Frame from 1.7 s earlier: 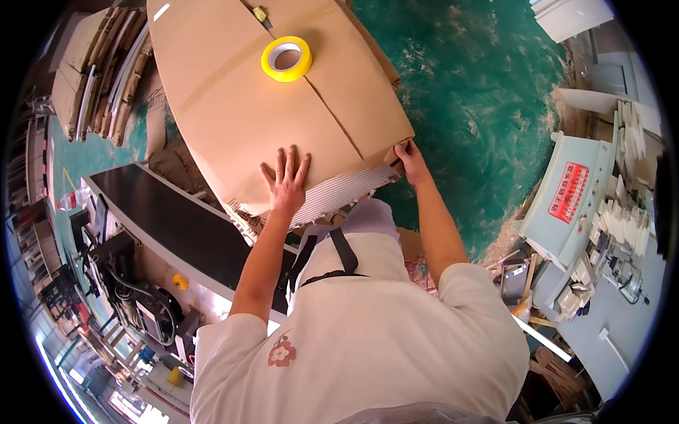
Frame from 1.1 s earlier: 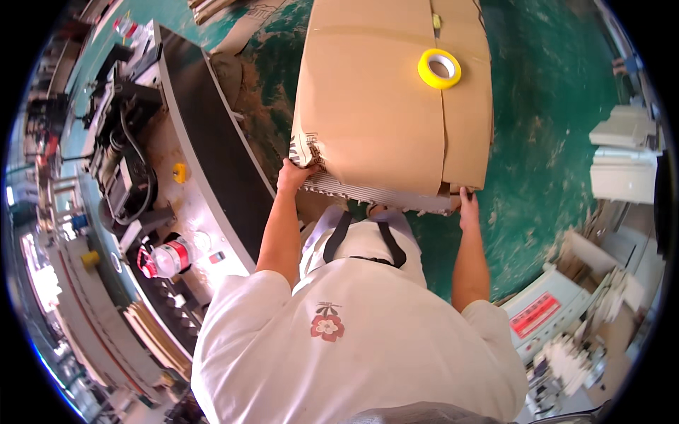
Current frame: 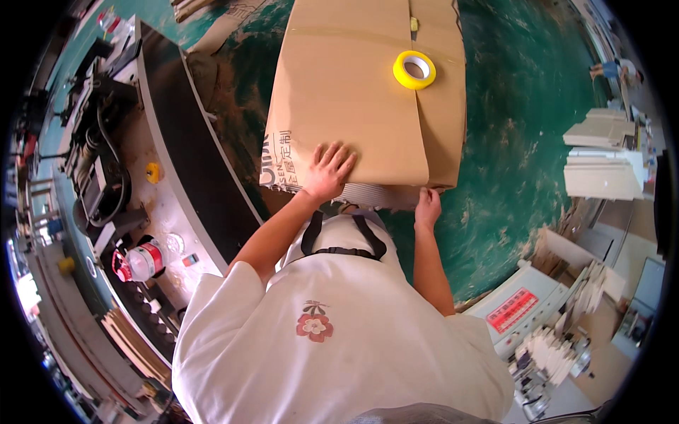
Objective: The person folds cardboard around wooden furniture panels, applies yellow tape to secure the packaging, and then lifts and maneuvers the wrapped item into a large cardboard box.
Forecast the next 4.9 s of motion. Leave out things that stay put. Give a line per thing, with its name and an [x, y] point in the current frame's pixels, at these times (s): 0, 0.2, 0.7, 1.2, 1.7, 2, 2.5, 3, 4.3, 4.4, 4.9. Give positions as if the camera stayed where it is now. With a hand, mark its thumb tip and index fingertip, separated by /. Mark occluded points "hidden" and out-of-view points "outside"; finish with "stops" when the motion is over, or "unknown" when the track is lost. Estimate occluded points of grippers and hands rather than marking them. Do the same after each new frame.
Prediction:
long cardboard-wrapped panel package: [369, 85] [376, 98] [375, 135] [375, 108] [381, 87] [378, 82] [367, 78] [368, 77] [369, 84] [371, 86] [370, 94]
left hand: [342, 172]/[355, 154] [316, 157]/[331, 147] [301, 135]/[293, 131] [328, 174]/[328, 172] [345, 180]/[366, 140] [331, 194]/[357, 175] [319, 200]/[336, 178] [286, 111]/[270, 105] [302, 113]/[273, 91] [315, 101]/[291, 75] [313, 156]/[309, 123]
right hand: [423, 189]/[425, 190] [388, 183]/[390, 178] [338, 165]/[338, 149] [343, 178]/[347, 165] [452, 189]/[455, 187] [432, 187]/[425, 195] [317, 185]/[320, 175] [318, 186]/[321, 177] [319, 188]/[320, 178] [316, 187]/[317, 177] [374, 230]/[364, 221]

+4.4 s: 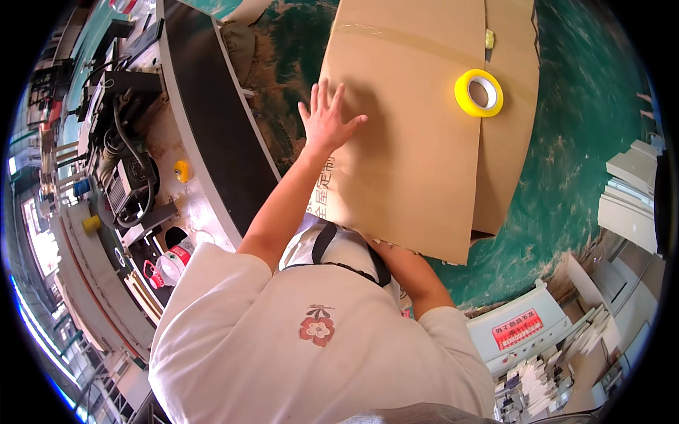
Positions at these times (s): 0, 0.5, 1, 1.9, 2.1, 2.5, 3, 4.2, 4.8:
long cardboard-wrapped panel package: [430, 106] [426, 114] [419, 116] [422, 117] [420, 116] [422, 100] [443, 81] [456, 43] outside
yellow tape roll: [478, 93] [478, 93] [478, 93] [478, 93] [478, 93] [478, 93] [478, 93] [478, 93] [469, 197]
left hand: [364, 119]/[338, 84] [356, 180]/[355, 143] [316, 181]/[295, 179] [319, 170]/[315, 165] [320, 169]/[318, 165] [305, 168]/[309, 165] [420, 218]/[454, 196] [444, 167]/[464, 155] [445, 215]/[463, 206]
right hand: [355, 204]/[357, 192] [406, 258]/[399, 248] [482, 226]/[484, 219] [473, 222]/[475, 218] [474, 220]/[475, 218] [473, 221]/[486, 218] [466, 233]/[463, 230] [489, 209]/[498, 222] [494, 177]/[488, 174]

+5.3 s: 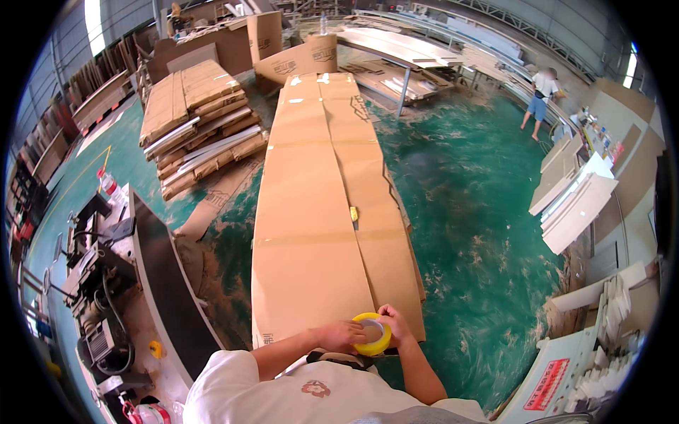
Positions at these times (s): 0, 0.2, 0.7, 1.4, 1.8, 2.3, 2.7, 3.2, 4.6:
yellow tape roll: [370, 333] [368, 337] [367, 338] [359, 330] [358, 333] [358, 332] [358, 332] [352, 333] [422, 388]
left hand: [355, 352]/[364, 344] [357, 357]/[369, 346] [360, 361]/[368, 344] [356, 353]/[363, 334] [360, 354]/[365, 338] [359, 352]/[364, 339] [355, 353]/[359, 337] [350, 353]/[358, 337] [412, 401]/[425, 394]
right hand: [377, 319]/[378, 315] [377, 321]/[381, 320] [371, 315]/[371, 315] [366, 320]/[372, 316] [369, 321]/[373, 320] [371, 319]/[374, 318] [368, 319]/[370, 318] [365, 318]/[364, 319] [405, 387]/[401, 387]

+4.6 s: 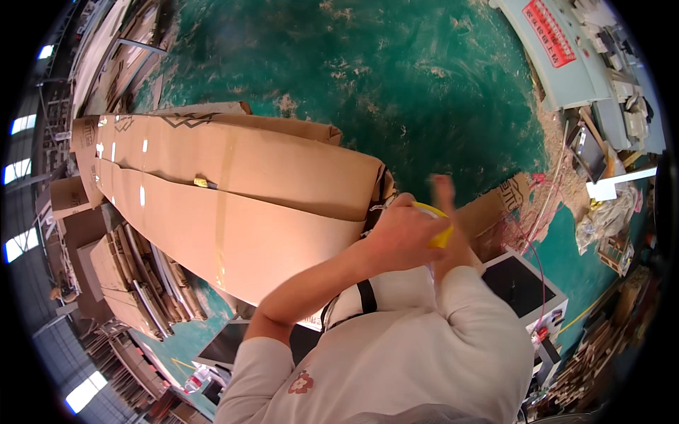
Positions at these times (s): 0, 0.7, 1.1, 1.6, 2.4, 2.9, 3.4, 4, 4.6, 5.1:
yellow tape roll: [430, 226] [218, 177] [249, 195] [251, 179] [269, 254] [338, 288] [223, 266] [230, 268] [228, 270] [331, 354]
yellow utility knife: [204, 183] [204, 183] [204, 183] [290, 137] [277, 172] [271, 193] [271, 193] [271, 193] [244, 249] [237, 254]
left hand: [437, 254]/[440, 227] [254, 166]/[238, 159] [274, 193]/[263, 184] [270, 178]/[262, 163] [250, 252]/[253, 240] [345, 283]/[331, 259] [247, 265]/[234, 257] [245, 252]/[243, 252] [226, 264]/[228, 257] [331, 364]/[337, 348]
right hand: [434, 175]/[433, 178] [312, 180]/[319, 189] [207, 195]/[197, 197] [271, 129]/[281, 133] [249, 211]/[257, 214] [422, 171]/[425, 171] [361, 284]/[357, 283] [259, 221]/[261, 215] [242, 253]/[253, 250] [396, 279]/[396, 278]

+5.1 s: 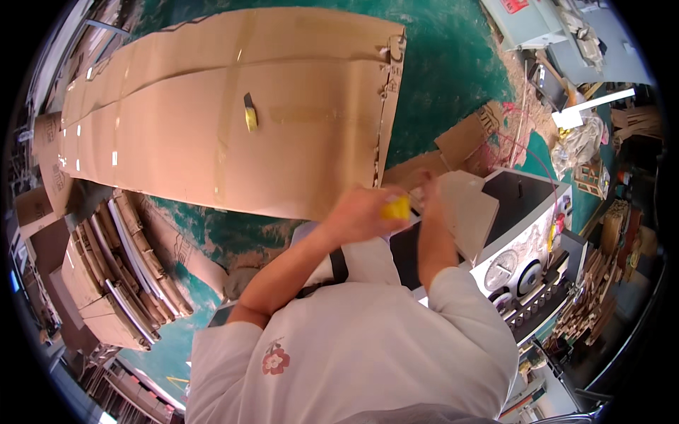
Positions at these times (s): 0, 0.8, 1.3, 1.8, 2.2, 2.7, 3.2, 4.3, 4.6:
yellow tape roll: [394, 209] [248, 190] [247, 198] [243, 200] [326, 152] [355, 181] [347, 227] [345, 259] [342, 242]
yellow utility knife: [250, 113] [250, 113] [260, 119] [230, 145] [214, 145] [214, 145] [214, 145] hidden hidden
left hand: [398, 224]/[400, 199] [250, 191]/[242, 183] [248, 191]/[244, 193] [214, 196]/[216, 188] [324, 147]/[302, 130] [360, 172]/[343, 153] [334, 228]/[321, 224] [327, 271]/[319, 266] [324, 265]/[317, 257]
right hand: [419, 164]/[418, 166] [304, 193]/[312, 200] [266, 129]/[277, 126] [232, 151]/[245, 154] [324, 26]/[333, 24] [339, 14]/[351, 20] [345, 170]/[349, 134] [219, 207]/[206, 199] [220, 171]/[213, 172]

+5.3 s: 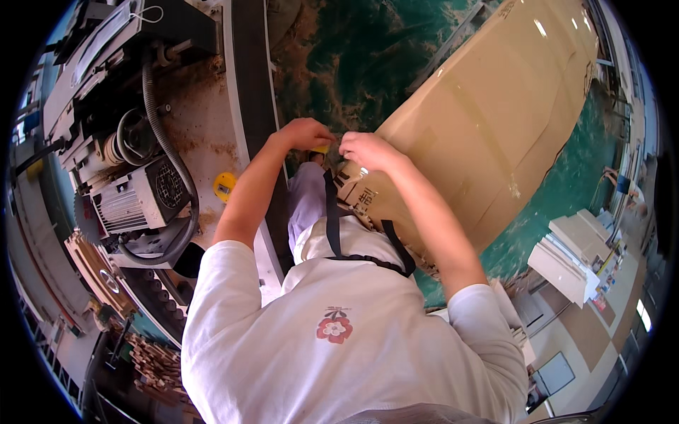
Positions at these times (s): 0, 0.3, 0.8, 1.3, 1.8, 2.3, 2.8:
long cardboard-wrapped panel package: [477, 127] [477, 127] [477, 127] [477, 127] [535, 112] [526, 161] [536, 191]
yellow tape roll: [317, 145] [302, 115] [401, 161] [400, 192] [400, 192] [400, 192] [463, 202]
yellow utility knife: hidden hidden [440, 163] [424, 180] stops
left hand: [325, 141]/[330, 138] [305, 107]/[307, 102] [418, 196]/[436, 181] [460, 97]/[455, 69] [436, 74]/[412, 75] [462, 141]/[449, 142] [490, 204]/[507, 196]
right hand: [346, 156]/[341, 153] [343, 168]/[343, 168] [457, 172]/[455, 164] [484, 160]/[501, 155] [520, 186]/[530, 194] [524, 218]/[527, 217] [481, 241]/[489, 246]

